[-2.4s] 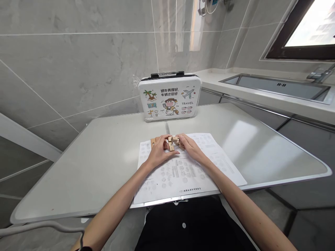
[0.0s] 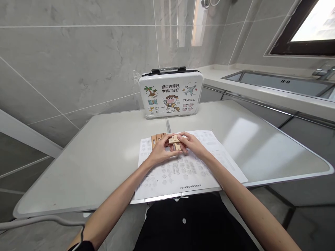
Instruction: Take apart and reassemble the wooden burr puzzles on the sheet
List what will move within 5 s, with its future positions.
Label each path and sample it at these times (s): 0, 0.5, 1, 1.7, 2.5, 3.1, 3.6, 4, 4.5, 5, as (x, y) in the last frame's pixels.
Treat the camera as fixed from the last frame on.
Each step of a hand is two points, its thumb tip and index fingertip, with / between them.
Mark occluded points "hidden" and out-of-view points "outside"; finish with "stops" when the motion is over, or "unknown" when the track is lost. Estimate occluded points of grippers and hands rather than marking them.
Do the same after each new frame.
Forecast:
light wooden block burr puzzle: (175, 143) (168, 136) (169, 136) (170, 139) (172, 140) (173, 140) (198, 128) (202, 129) (206, 131) (206, 132)
brown flat-slat wooden burr puzzle: (157, 139) (157, 139) (157, 139) (157, 139) (157, 139) (157, 139) (163, 140) (163, 141) (164, 141) (168, 145)
left hand: (182, 152)/(179, 136) (176, 140)/(169, 131) (177, 142)/(169, 130) (177, 146)/(172, 133) (180, 148)/(176, 135) (180, 148)/(177, 131) (171, 142)/(167, 132) (172, 146)/(164, 132) (173, 148)/(168, 133) (170, 156)/(165, 138)
right hand: (177, 136)/(176, 140) (180, 137)/(184, 139) (178, 140)/(179, 140) (177, 139)/(179, 139) (178, 138)/(177, 139) (178, 134)/(182, 145) (197, 124)/(197, 131) unknown

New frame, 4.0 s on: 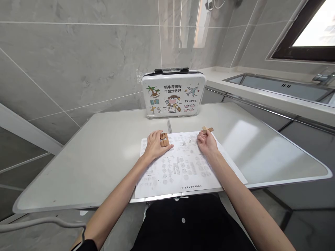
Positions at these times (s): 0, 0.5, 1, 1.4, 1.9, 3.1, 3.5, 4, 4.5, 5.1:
brown flat-slat wooden burr puzzle: (164, 140) (166, 141) (169, 145) (169, 144) (170, 143) (170, 142) (170, 142) (170, 141) (171, 140) (173, 140)
left hand: (173, 146)/(165, 132) (174, 148)/(170, 133) (171, 156)/(166, 138) (162, 148)/(157, 140) (157, 136)/(157, 138) (166, 135)/(169, 136) (165, 134)/(168, 137) (165, 135)/(168, 138) (166, 135)/(170, 131) (166, 135)/(169, 131)

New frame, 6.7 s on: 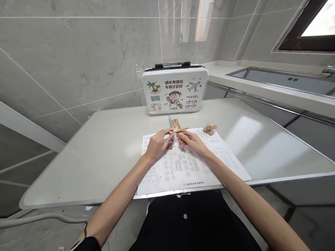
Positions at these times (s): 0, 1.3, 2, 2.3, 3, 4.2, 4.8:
brown flat-slat wooden burr puzzle: (178, 130) (178, 129) (178, 131) (179, 133) (179, 136) (196, 126) (197, 126)
left hand: (172, 137)/(173, 131) (170, 130)/(170, 132) (172, 131)/(172, 135) (173, 133)/(172, 139) (177, 135)/(174, 139) (172, 131)/(171, 135) (169, 130)/(169, 133)
right hand: (179, 134)/(179, 139) (182, 132)/(182, 137) (182, 135)/(182, 140) (181, 138)/(179, 141) (179, 143)/(180, 147) (194, 124)/(197, 127) (183, 130)/(187, 134)

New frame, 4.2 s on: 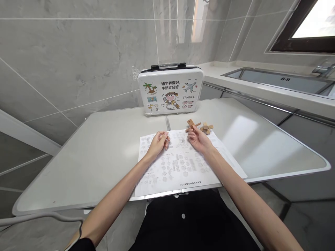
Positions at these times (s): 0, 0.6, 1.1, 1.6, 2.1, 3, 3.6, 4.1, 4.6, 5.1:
left hand: (169, 132)/(168, 136) (166, 131)/(166, 134) (159, 129)/(160, 134) (160, 130)/(160, 136) stops
right hand: (191, 124)/(193, 127) (180, 131)/(184, 135) (173, 139)/(175, 143) (177, 139)/(179, 144) (176, 139)/(179, 144) (177, 137)/(180, 142) (189, 124)/(191, 133) (205, 119)/(206, 130) (204, 120)/(206, 130) (200, 120)/(200, 131)

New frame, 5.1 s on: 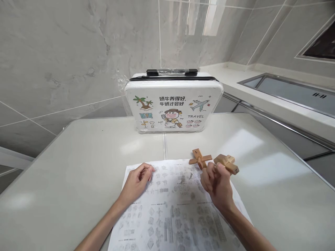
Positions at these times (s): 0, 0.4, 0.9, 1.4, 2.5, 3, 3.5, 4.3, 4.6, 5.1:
light wooden block burr puzzle: (226, 165) (183, 185) (170, 189) (170, 181) (170, 176) (165, 179) (165, 182) (160, 181) (144, 171) (138, 171)
left hand: (153, 168)/(153, 176) (174, 199)/(174, 175) (173, 212)/(174, 182) (176, 198)/(169, 175) (165, 179)/(165, 177) (155, 177)/(152, 180) (159, 193)/(155, 192) (168, 188)/(164, 168) (153, 178)/(149, 160) (146, 176)/(146, 161)
right hand: (214, 163)/(213, 180) (173, 193)/(184, 203) (168, 199)/(173, 206) (174, 186)/(172, 186) (175, 183)/(173, 181) (178, 184)/(182, 187) (177, 186)/(180, 188) (171, 188)/(170, 186) (172, 188)/(171, 187) (173, 186)/(174, 190)

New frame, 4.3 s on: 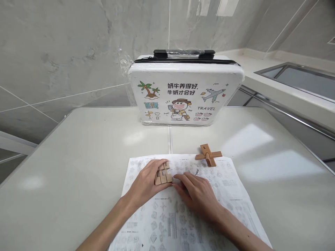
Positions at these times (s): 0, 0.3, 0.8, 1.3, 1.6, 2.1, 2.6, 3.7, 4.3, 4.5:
light wooden block burr puzzle: (163, 174) (147, 163) (141, 164) (139, 165) (140, 165) (137, 164) stops
brown flat-slat wooden burr puzzle: (208, 155) (208, 155) (208, 155) (208, 155) (208, 155) (209, 154) (201, 154) (174, 190) (177, 180) (176, 180)
left hand: (172, 182)/(168, 161) (156, 172)/(153, 153) (149, 169)/(149, 154) (144, 169)/(149, 153) (149, 167)/(151, 154) (165, 180)/(159, 189) (167, 181)/(162, 188) (173, 240)/(180, 175) (175, 215)/(179, 179) (176, 212)/(177, 180)
right hand: (176, 183)/(174, 181) (177, 183)/(176, 182) (178, 181)/(178, 184) (178, 181)/(178, 185) (179, 177)/(179, 183) (207, 154)/(200, 163) (197, 162)/(201, 179) (183, 200)/(194, 219) (182, 191)/(192, 215) (183, 189)/(188, 213)

